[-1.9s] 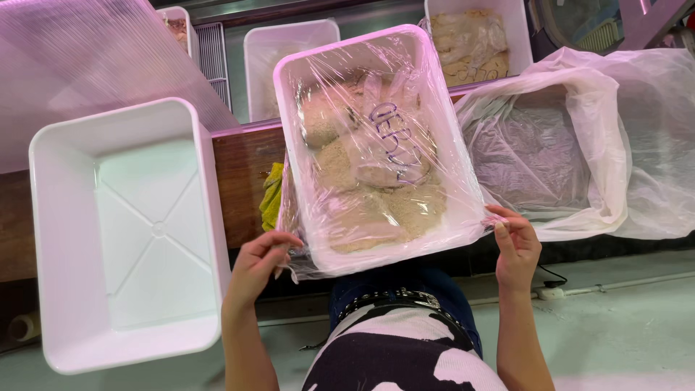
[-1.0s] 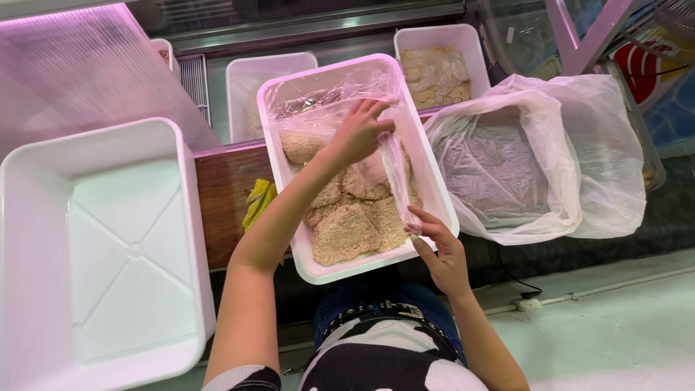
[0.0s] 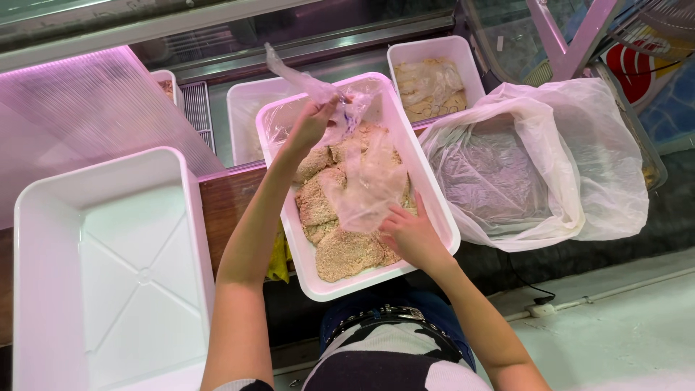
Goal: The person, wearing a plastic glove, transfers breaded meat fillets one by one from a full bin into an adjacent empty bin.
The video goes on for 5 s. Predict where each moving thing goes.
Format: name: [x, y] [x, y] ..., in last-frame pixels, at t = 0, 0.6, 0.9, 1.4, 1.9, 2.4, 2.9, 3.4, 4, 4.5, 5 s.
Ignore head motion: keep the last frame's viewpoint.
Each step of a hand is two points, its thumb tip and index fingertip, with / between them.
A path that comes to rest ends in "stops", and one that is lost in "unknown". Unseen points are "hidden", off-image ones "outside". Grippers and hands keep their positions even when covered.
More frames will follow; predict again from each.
clear plastic wrap: [331, 100] [371, 143] [343, 162] [267, 182] [287, 212] [419, 244] [440, 250] [466, 250] [496, 273] [558, 234] [633, 100]
left hand: [340, 96]/[352, 102] [362, 141]/[381, 141] [351, 179]/[360, 180] [247, 194]/[240, 170] [281, 224]/[276, 214] [413, 253]/[424, 233] [449, 273]/[441, 222] [445, 261]/[468, 240] [526, 268]/[496, 268] [520, 249]/[521, 219] [468, 260]/[477, 253]
right hand: [382, 237]/[383, 230] [398, 234]/[409, 194] [407, 214]/[397, 197] [411, 225]/[405, 210] [397, 233]/[390, 222] [413, 262]/[417, 227] [449, 247]/[449, 232] [490, 247]/[477, 238] [513, 244]/[471, 228] [562, 213]/[560, 221] [626, 98]/[639, 90]

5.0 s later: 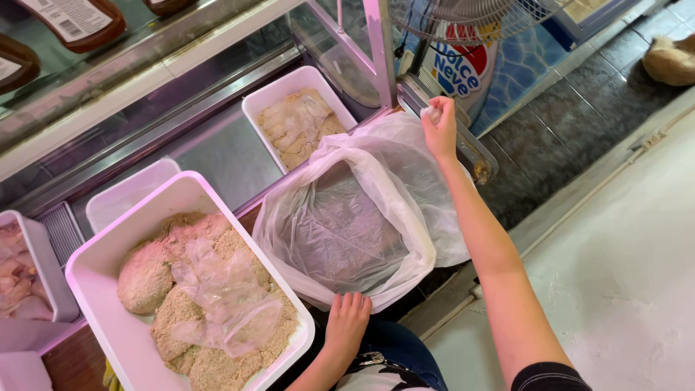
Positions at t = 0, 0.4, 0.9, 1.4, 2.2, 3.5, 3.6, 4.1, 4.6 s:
yellow cloth: [110, 377] [110, 377] [110, 377] [110, 377] [110, 377] outside outside outside outside
large white bin with X-ribbed bottom: [20, 375] [20, 375] [20, 375] [20, 375] [20, 375] [20, 375] [20, 375] [20, 375] outside
left hand: [357, 312]/[362, 302] [381, 341]/[386, 325] outside outside outside outside outside outside outside
right hand: [424, 113]/[431, 103] [418, 125]/[419, 106] [301, 288]/[291, 283] [256, 354]/[244, 347] [208, 373]/[169, 360] outside outside outside outside

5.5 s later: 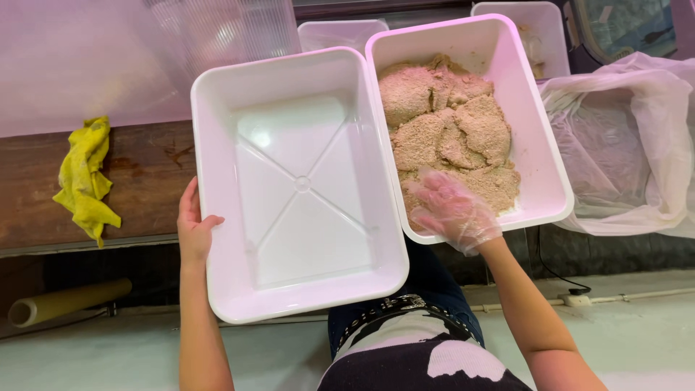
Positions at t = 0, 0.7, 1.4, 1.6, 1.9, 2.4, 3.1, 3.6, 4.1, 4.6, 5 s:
breaded fillet: [405, 95] [405, 95] [401, 100] [401, 99] [402, 94] [410, 98] [296, 113] [257, 121] [253, 124] [263, 131] [258, 149]
left hand: [223, 225]/[196, 180] [168, 192]/[162, 182] [176, 171]/[157, 163] [176, 172]/[156, 164] [174, 172]/[155, 165] [174, 172]/[157, 164] [177, 175]/[157, 162] [172, 179]/[152, 166] [171, 177]/[153, 164] [171, 176]/[153, 163] [165, 174]/[165, 163]
right hand: [409, 220]/[409, 190] [425, 175]/[417, 146] [396, 92]/[411, 69] [389, 80]/[413, 74] [404, 44]/[407, 63] [422, 92]/[421, 85] [297, 107]/[303, 91] [258, 113]/[267, 105] [227, 152]/[228, 125] [240, 170]/[229, 146] [256, 189]/[231, 186]

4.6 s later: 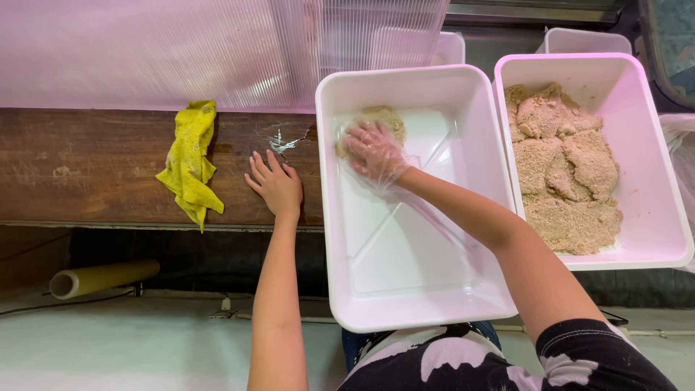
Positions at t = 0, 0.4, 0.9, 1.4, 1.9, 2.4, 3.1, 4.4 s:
breaded fillet: [370, 133] [365, 150] [353, 149] [360, 145] stops
breaded fillet: [543, 114] [543, 114] [543, 114] [543, 114] [526, 117] [528, 119] [532, 118] [547, 82]
left hand: [282, 168]/[268, 152] [288, 166]/[286, 154] [336, 192]/[317, 160] [305, 175]/[293, 154] [283, 189]/[261, 177] [284, 190]/[262, 177] [279, 177]/[248, 170] [275, 176]/[250, 170]
right hand: [350, 169]/[343, 144] [366, 190]/[345, 184] [354, 157]/[368, 125] [504, 111]/[503, 101] [549, 110]/[566, 92] [552, 99]/[564, 100] [551, 112]/[566, 104] [564, 94]/[577, 83]

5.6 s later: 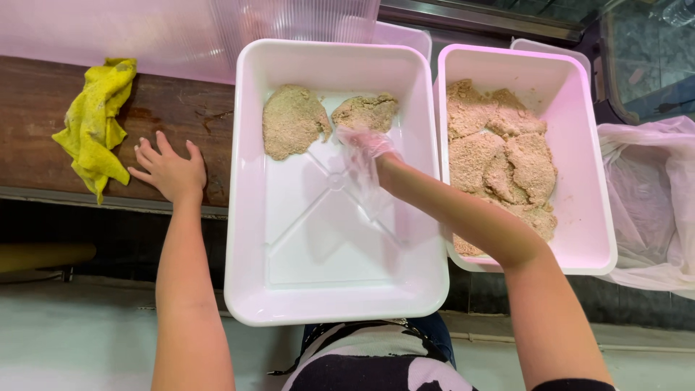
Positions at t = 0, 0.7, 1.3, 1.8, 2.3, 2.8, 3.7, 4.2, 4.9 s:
breaded fillet: [475, 159] [475, 159] [475, 159] [474, 167] [497, 159] [498, 153] [308, 204] [290, 186] [288, 187]
right hand: [346, 131]/[356, 128] [506, 114]/[509, 97] [476, 157]/[491, 144] [483, 163]/[493, 136] [526, 155]/[510, 138] [520, 140]/[512, 132] [324, 175]/[323, 171] [294, 153]/[304, 150] [300, 158]/[323, 165]

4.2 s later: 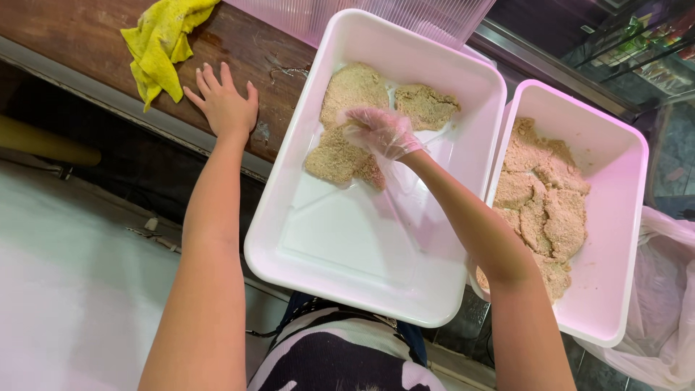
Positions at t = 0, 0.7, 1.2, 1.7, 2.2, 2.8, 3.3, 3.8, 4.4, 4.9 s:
right hand: [358, 127]/[371, 127] [361, 134]/[380, 149] [349, 136]/[372, 155] [349, 164]/[368, 171] [342, 176]/[365, 186] [362, 170]/[373, 181] [341, 166]/[374, 196] [354, 144]/[375, 168] [356, 173]/[366, 182] [570, 126]/[581, 136]

